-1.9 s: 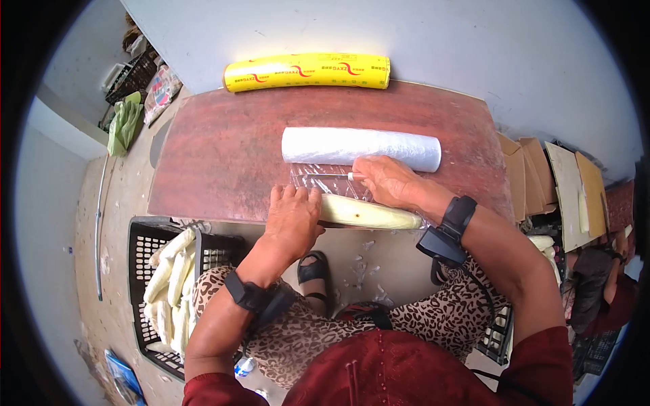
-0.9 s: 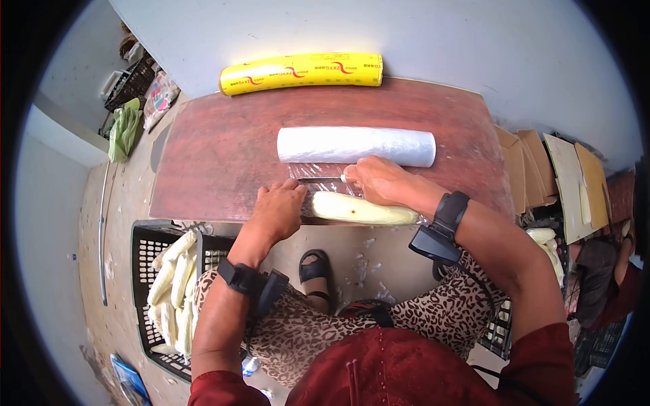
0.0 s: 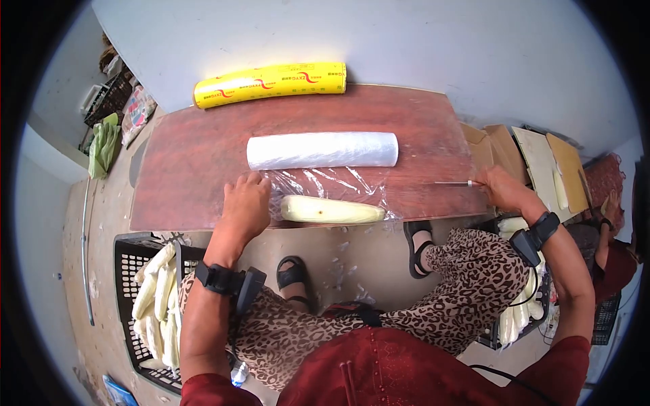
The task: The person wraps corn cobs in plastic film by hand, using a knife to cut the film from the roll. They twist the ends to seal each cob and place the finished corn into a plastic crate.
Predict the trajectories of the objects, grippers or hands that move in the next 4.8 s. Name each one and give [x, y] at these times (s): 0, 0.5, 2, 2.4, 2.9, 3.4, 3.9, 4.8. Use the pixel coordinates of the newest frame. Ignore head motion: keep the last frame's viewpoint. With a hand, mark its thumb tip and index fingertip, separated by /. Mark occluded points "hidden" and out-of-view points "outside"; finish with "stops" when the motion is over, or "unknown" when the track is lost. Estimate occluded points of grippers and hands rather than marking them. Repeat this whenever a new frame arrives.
pale husked corn cob: [331, 210] [333, 211] [336, 208] [334, 211] [330, 238] [319, 235] [281, 180] [380, 138]
white roll of clear plastic film: [323, 150] [323, 150] [320, 155] [321, 145] [322, 137] stops
knife with reddish handle: [470, 184] [440, 177] [439, 171] stops
left hand: [259, 203]/[266, 188] [322, 228]/[321, 198] [327, 228]/[324, 198] [329, 229]/[328, 200] [332, 256]/[330, 231] [312, 239]/[322, 236] [253, 188]/[308, 191] [353, 217]/[360, 219]
right hand: [478, 189]/[474, 182] [442, 183]/[443, 180] [334, 171]/[329, 142] [334, 162]/[329, 127] [332, 156]/[330, 119] [339, 137]/[341, 108] [320, 163]/[298, 143] [408, 83]/[393, 88]

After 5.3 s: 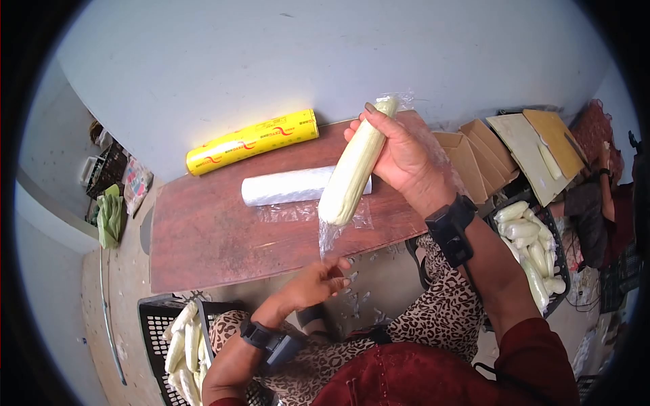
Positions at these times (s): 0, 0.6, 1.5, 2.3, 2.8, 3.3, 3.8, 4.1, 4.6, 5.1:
pale husked corn cob: [355, 164] [357, 166] [356, 169] [336, 196] [330, 199] [330, 207] [309, 203] [317, 203] stops
left hand: [349, 279]/[350, 270] [336, 239]/[341, 241] [327, 238]/[332, 234] [352, 235]/[340, 212] [343, 238]/[331, 223] [340, 243]/[330, 227] [320, 234]/[301, 213] [323, 238]/[305, 214] [326, 244]/[324, 229] [327, 241]/[320, 226]
right hand: [370, 108]/[361, 114] [370, 111]/[365, 115] [371, 110]/[366, 115] [329, 160]/[323, 162] [352, 131]/[329, 142] [395, 96]/[376, 103] [350, 137]/[342, 150] [348, 142]/[343, 154] [379, 108]/[376, 123] [331, 155]/[335, 164]

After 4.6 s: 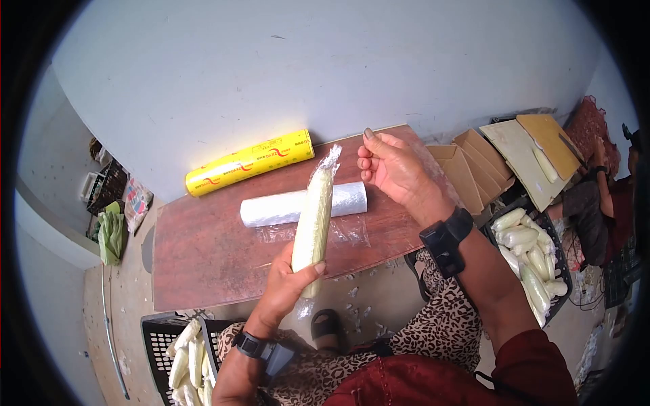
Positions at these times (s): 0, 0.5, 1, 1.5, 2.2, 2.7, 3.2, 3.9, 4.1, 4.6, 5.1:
pale husked corn cob: [313, 231] [310, 230] [310, 229] [311, 231] [315, 228] [310, 228] [320, 226] [307, 227] [313, 228] [300, 228] [313, 234]
left hand: [322, 265]/[320, 250] [323, 262]/[316, 247] [323, 260]/[314, 247] [324, 263]/[318, 249] [327, 262]/[320, 246] [310, 258]/[293, 235] [318, 261]/[304, 237] [300, 257]/[286, 234] [304, 258]/[291, 236] [290, 257]/[277, 236] [308, 267]/[295, 240]
right hand: [369, 130]/[367, 145] [324, 180]/[328, 187] [326, 183]/[331, 193] [339, 160]/[339, 174] [341, 160]/[339, 170] [349, 148]/[344, 172] [350, 155]/[351, 165] [344, 163]/[349, 171] [352, 155]/[357, 162] [349, 152]/[353, 183] [343, 179]/[348, 183]

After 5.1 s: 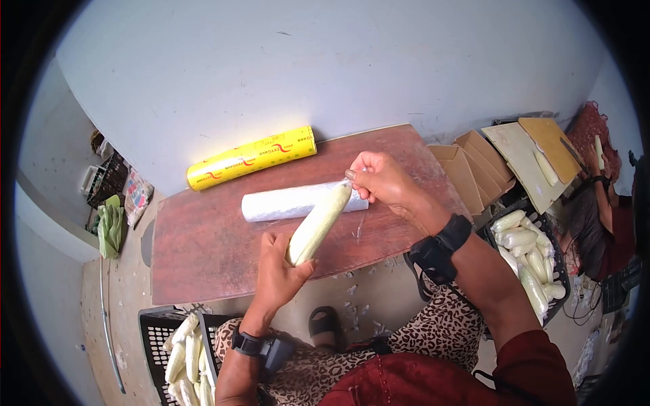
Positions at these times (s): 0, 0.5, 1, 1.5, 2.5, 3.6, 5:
pale husked corn cob: [315, 228] [326, 241] [324, 246] [326, 254] [321, 257] [320, 267] [307, 272]
left hand: [310, 262]/[297, 235] [325, 263]/[323, 243] [333, 267]/[325, 247] [346, 274]/[332, 243] [331, 255]/[329, 232] [323, 235]/[327, 213] [314, 241]/[311, 214]
right hand: [347, 175]/[351, 179] [343, 168]/[346, 173] [338, 176]/[343, 180] [331, 183]/[337, 185] [333, 188]/[337, 184] [327, 190]/[325, 185] [334, 183]/[336, 184]

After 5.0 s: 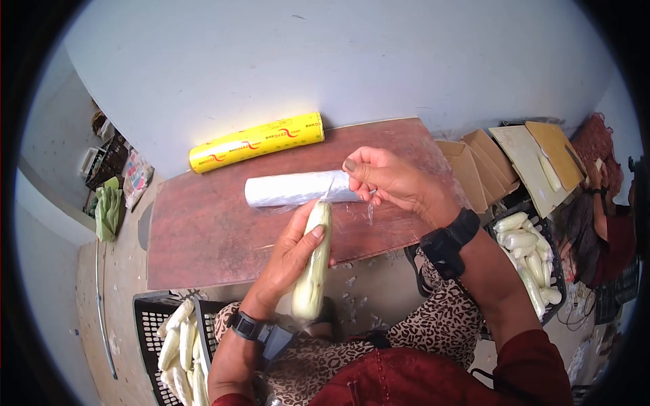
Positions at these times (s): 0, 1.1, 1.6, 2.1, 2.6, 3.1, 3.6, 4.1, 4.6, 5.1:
pale husked corn cob: [313, 261] [315, 262] [315, 256] [317, 257] [314, 251] [320, 260] [329, 256] [329, 256] [330, 259] [331, 262]
left hand: [323, 229]/[320, 200] [324, 222]/[322, 197] [332, 238]/[327, 203] [334, 228]/[330, 200] [332, 235]/[325, 200] [347, 246]/[326, 229] [338, 234]/[335, 216] [342, 235]/[333, 225] [341, 232]/[340, 223] [329, 217]/[342, 211]
right hand: [346, 169]/[348, 171] [334, 177]/[335, 180] [333, 186]/[343, 199] [335, 179]/[341, 188] [332, 180]/[344, 204] [335, 195]/[340, 196] [336, 190]/[332, 182] [335, 192]/[329, 183] [333, 193]/[327, 185] [331, 196]/[324, 188]

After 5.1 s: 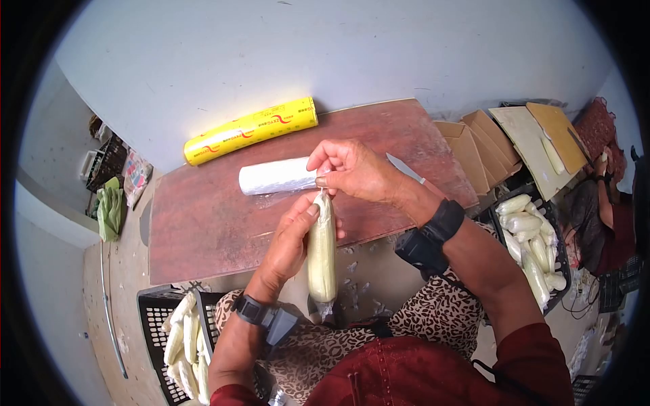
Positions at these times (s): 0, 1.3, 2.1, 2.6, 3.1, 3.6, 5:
pale husked corn cob: [322, 249] [339, 292] [339, 294] [339, 296] [339, 294] [338, 296] [336, 299]
knife with reddish handle: [419, 180] [419, 180] [412, 185] [371, 192] [331, 250] stops
left hand: [317, 202]/[333, 195] [332, 250]/[339, 255] [331, 246]/[338, 255] [331, 246]/[338, 256] [332, 245]/[340, 254] [331, 246]/[339, 257] [332, 246]/[339, 260]
right hand: [320, 180]/[313, 172] [334, 234]/[330, 233] [412, 187]/[421, 180] [386, 193]/[387, 187] [351, 248]/[349, 241] [363, 251]/[356, 246] [357, 254]/[356, 249]

